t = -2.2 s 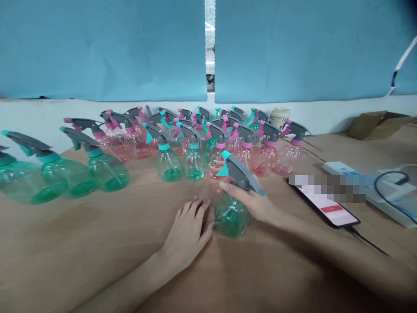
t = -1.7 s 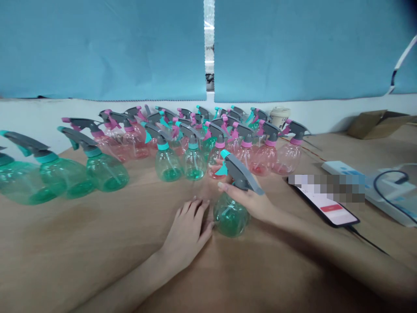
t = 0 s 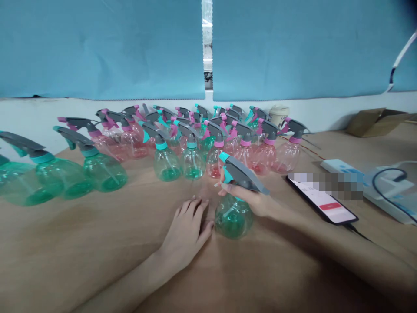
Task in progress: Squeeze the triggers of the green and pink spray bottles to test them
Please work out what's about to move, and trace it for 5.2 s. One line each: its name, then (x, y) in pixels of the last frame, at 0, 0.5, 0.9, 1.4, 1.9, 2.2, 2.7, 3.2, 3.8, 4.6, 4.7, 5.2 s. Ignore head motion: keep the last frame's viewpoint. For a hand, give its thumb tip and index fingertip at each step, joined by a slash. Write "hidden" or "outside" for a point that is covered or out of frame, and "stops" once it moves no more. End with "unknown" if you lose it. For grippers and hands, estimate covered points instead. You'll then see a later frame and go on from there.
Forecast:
green spray bottle: (235, 203) (233, 202) (233, 202) (233, 203) (233, 203) (232, 203) (232, 203) (234, 205) (233, 204) (220, 204) (212, 204) (139, 199)
right hand: (224, 189)/(222, 186) (221, 187)/(217, 174) (221, 187)/(217, 170) (220, 188)/(215, 171) (221, 188)/(214, 169) (220, 189)/(219, 189) (220, 190)/(214, 172) (223, 192)/(222, 189) (221, 190)/(215, 176) (207, 190)/(202, 168) (196, 189)/(194, 171) (99, 191)/(119, 165)

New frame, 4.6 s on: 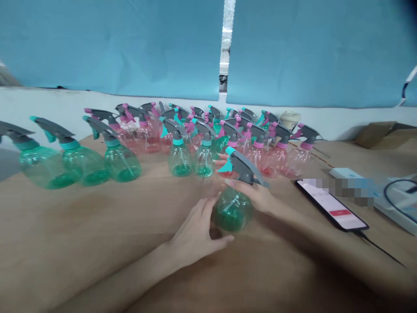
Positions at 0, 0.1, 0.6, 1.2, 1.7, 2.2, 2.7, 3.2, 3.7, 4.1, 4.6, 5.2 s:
green spray bottle: (235, 199) (226, 198) (158, 188) (153, 162) (151, 159) (150, 155) stops
green spray bottle: (179, 153) (179, 153) (179, 153) (179, 153) (177, 158) (186, 183) (234, 209) (251, 200) (237, 197) (243, 190) stops
left hand: (226, 233)/(224, 199) (225, 234)/(215, 197) (160, 200)/(149, 182) (151, 168)/(137, 153) (149, 162)/(136, 147) (182, 211)/(166, 177) (244, 246)/(230, 204) (255, 230)/(245, 193) (240, 224)/(233, 185) (228, 216)/(225, 190) (218, 211)/(215, 194) (213, 211)/(212, 195)
right hand: (226, 183)/(221, 162) (216, 181)/(214, 164) (128, 175)/(146, 153) (158, 129)/(166, 115) (169, 134)/(171, 124) (174, 156)/(174, 145) (245, 214)/(237, 192) (249, 195)/(242, 185) unknown

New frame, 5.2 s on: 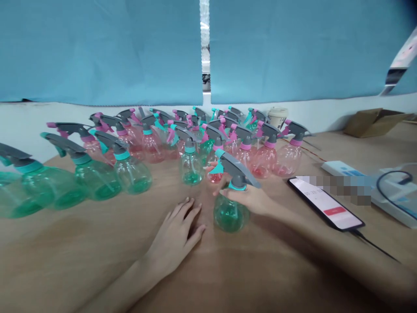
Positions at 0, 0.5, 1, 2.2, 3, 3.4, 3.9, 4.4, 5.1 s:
right hand: (225, 194)/(218, 194) (226, 195)/(221, 193) (225, 194)/(220, 188) (220, 192)/(217, 195) (220, 191)/(217, 194) (220, 192)/(219, 193) (223, 193)/(221, 198) (228, 196)/(224, 196) (225, 194)/(225, 198)

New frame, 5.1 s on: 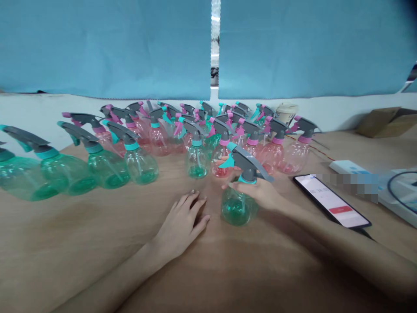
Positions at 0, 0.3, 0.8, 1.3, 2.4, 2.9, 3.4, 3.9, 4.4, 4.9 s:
right hand: (231, 185)/(231, 190) (231, 186)/(229, 190) (232, 186)/(231, 190) (231, 186)/(230, 190) (229, 185)/(224, 185) (231, 185)/(230, 189) (234, 188)/(230, 185) (227, 185)/(225, 187) stops

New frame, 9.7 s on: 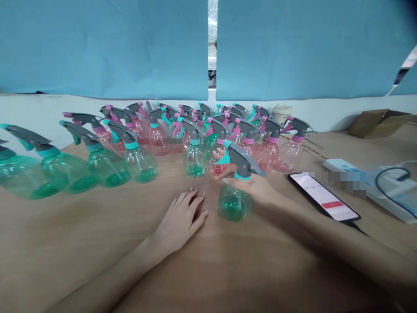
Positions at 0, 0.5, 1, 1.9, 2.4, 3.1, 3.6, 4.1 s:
green spray bottle: (237, 190) (234, 184) (241, 183) (182, 163) (180, 158) (179, 155) stops
left hand: (206, 213)/(205, 197) (206, 213)/(204, 197) (192, 220)/(194, 204) (153, 220)/(162, 212) (154, 221)/(163, 213) (155, 221)/(163, 212) (154, 219)/(163, 210) (155, 215)/(162, 208)
right hand: (224, 180)/(220, 180) (224, 177)/(228, 168) (233, 199)/(244, 182) (156, 170)/(173, 151) (158, 162)/(171, 149) (162, 168)/(173, 150) (195, 154)/(203, 147) (185, 161)/(199, 150)

